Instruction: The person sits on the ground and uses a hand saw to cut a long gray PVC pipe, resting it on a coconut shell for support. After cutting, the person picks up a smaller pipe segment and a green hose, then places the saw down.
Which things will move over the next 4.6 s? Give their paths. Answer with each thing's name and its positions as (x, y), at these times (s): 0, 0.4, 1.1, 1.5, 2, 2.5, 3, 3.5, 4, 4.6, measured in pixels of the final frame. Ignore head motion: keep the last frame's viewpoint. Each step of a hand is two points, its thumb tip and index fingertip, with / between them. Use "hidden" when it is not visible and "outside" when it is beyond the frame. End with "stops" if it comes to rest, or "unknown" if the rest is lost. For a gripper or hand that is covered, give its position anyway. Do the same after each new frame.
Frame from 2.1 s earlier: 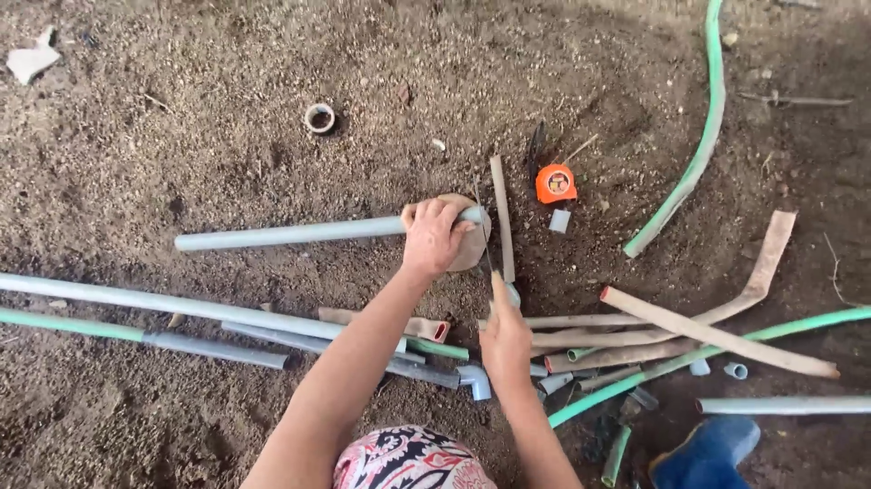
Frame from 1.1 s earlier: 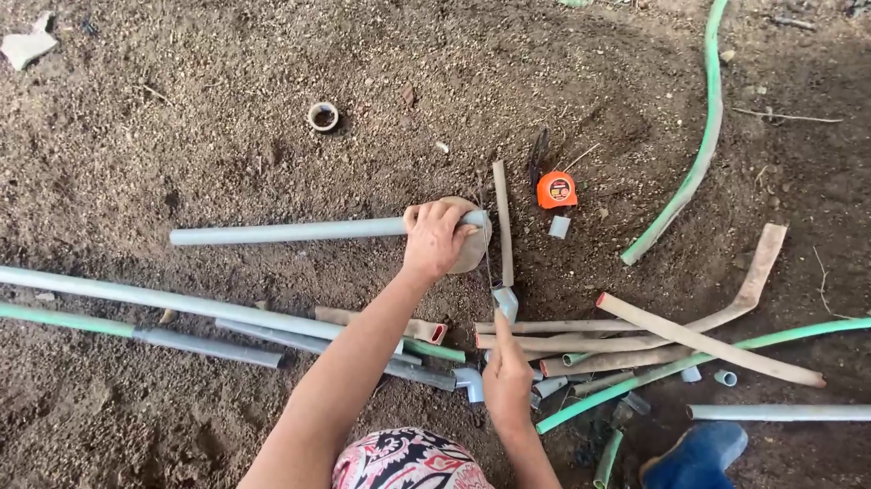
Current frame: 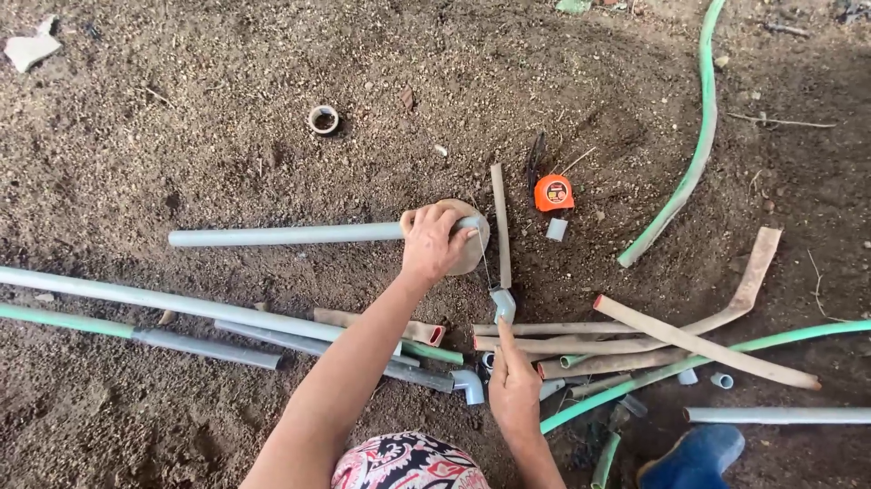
wooden-handled hand saw: (495, 300) (505, 304) (492, 301) (489, 291) (488, 281) (486, 272) (485, 283) (486, 296) (484, 287) (485, 276)
right hand: (498, 353)/(503, 316) (502, 358)/(510, 322) (496, 357)/(501, 319) (493, 344)/(498, 304) (491, 332)/(493, 297) (488, 335)/(492, 290) (490, 343)/(493, 298) (489, 345)/(492, 304) (485, 332)/(488, 297) (489, 337)/(495, 295)

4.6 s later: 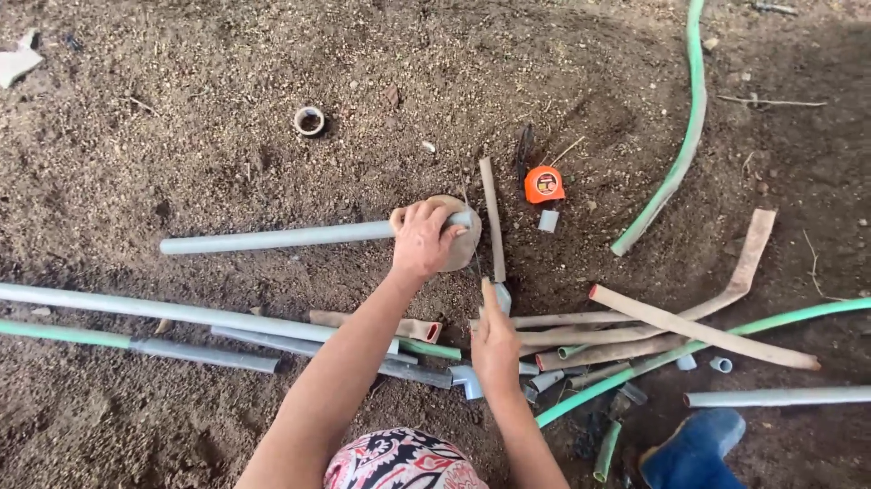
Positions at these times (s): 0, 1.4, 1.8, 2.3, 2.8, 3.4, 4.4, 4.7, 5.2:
wooden-handled hand saw: (480, 268) (478, 284) (481, 287) (480, 266) (479, 263) (477, 276) (480, 259) (478, 255) (477, 263)
right hand: (486, 329)/(490, 287) (483, 334)/(484, 298) (482, 342)/(491, 299) (483, 326)/(489, 285) (485, 313)/(487, 277) (482, 324)/(484, 288) (482, 310)/(485, 273) (481, 307)/(485, 269) (479, 314)/(482, 275)

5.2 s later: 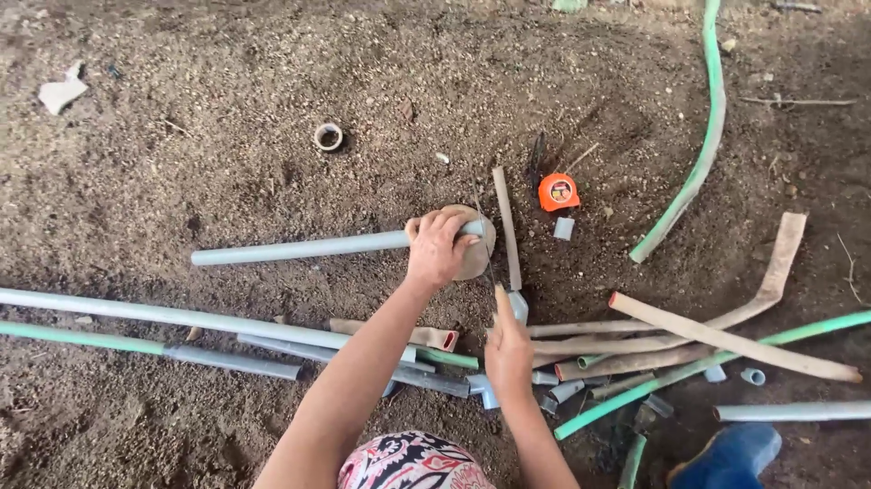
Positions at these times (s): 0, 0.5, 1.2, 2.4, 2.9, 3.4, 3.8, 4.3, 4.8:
wooden-handled hand saw: (494, 274) (497, 293) (495, 287) (497, 290) (499, 293) (496, 273) (494, 279) (493, 274) (501, 296)
right hand: (497, 325)/(499, 286) (498, 339)/(500, 301) (497, 345)/(503, 301) (501, 334)/(502, 298) (500, 350)/(504, 302) (500, 328)/(504, 290) (498, 328)/(504, 292) (495, 330)/(501, 292) (501, 356)/(506, 310)

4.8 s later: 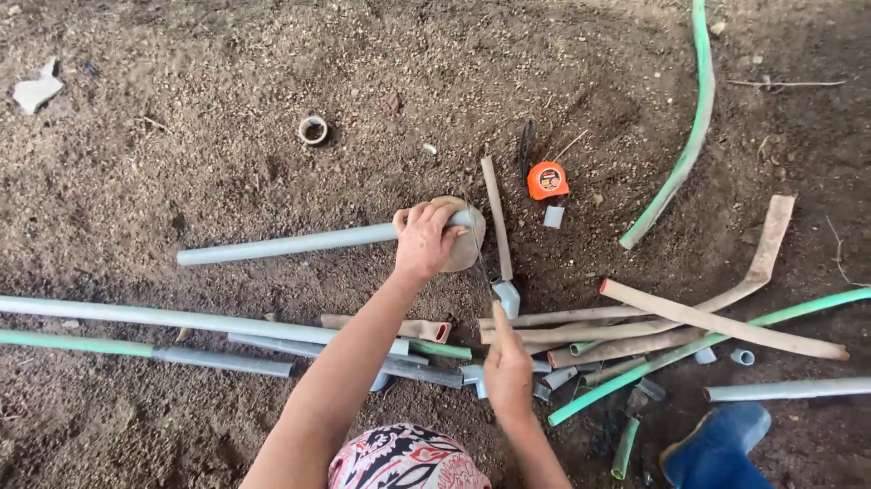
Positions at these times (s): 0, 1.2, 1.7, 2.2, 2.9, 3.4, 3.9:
wooden-handled hand saw: (490, 287) (481, 267) (486, 286) (484, 272) (481, 252) (486, 280) (483, 267)
right hand: (492, 346)/(496, 300) (489, 316)/(489, 276) (489, 327)/(489, 290) (486, 316)/(488, 279) (487, 292)/(486, 256) (487, 330)/(494, 290) (488, 324)/(492, 284)

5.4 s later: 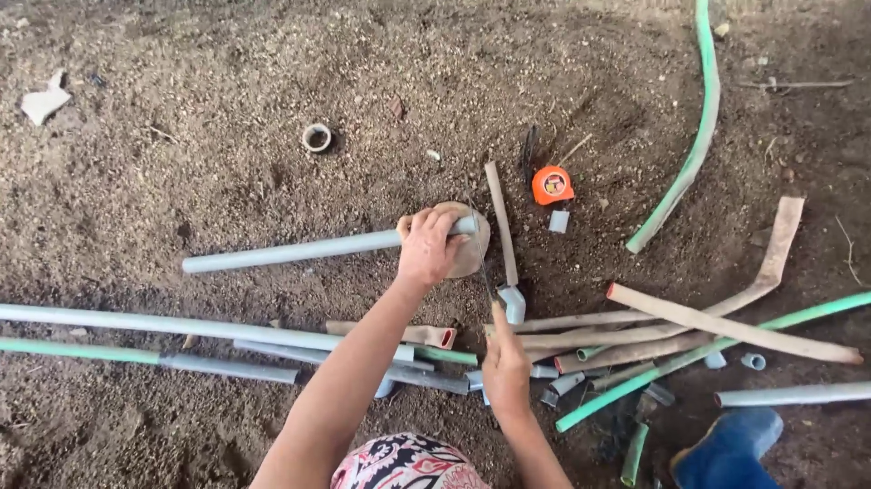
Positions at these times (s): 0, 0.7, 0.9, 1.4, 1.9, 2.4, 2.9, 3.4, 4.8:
gray PVC pipe: (331, 247) (325, 244) (330, 251) (357, 275) (312, 268) (388, 304) (399, 308) (376, 321) (405, 289)
wooden-handled hand saw: (491, 288) (486, 281) (489, 286) (535, 321) (672, 404) outside (666, 459) (667, 455) (677, 426)
left hand: (463, 236)/(456, 215) (460, 231)/(453, 209) (463, 233)/(458, 210) (485, 236)/(483, 211) (590, 281)/(595, 221) (603, 337)/(597, 301) (621, 324)/(591, 286) (613, 319)/(593, 276) (601, 321)/(607, 301)
right hand: (490, 339)/(497, 298) (490, 330)/(496, 292) (495, 341)/(499, 301) (550, 391)/(548, 336) outside/(671, 452) outside outside outside outside/(673, 461)

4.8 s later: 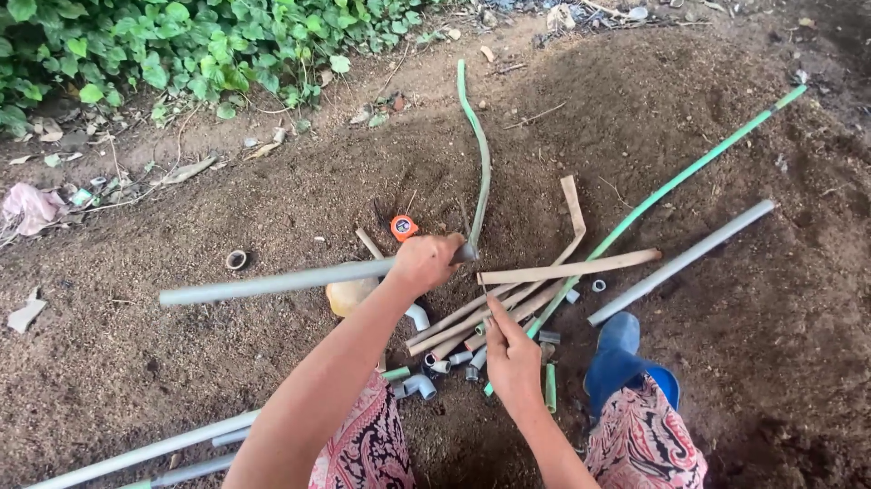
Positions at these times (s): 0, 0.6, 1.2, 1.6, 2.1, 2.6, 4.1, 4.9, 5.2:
gray PVC pipe: (318, 277) (310, 293) (302, 307) (295, 313) (291, 306) (291, 313) (304, 294) (303, 301) (302, 303)
wooden-handled hand saw: (482, 280) (475, 286) (471, 290) (466, 294) (460, 298) (464, 299) stops
left hand: (449, 260)/(445, 246) (446, 253)/(434, 242) (435, 249)/(420, 239) (427, 249)/(410, 244) (419, 247)/(404, 242) (415, 250)/(406, 239) (423, 246)/(416, 239) stops
right hand: (490, 336)/(491, 302) (488, 341)/(488, 304) (484, 343)/(481, 305) (481, 348)/(477, 313) (476, 349)/(472, 314) (483, 350)/(478, 318) stops

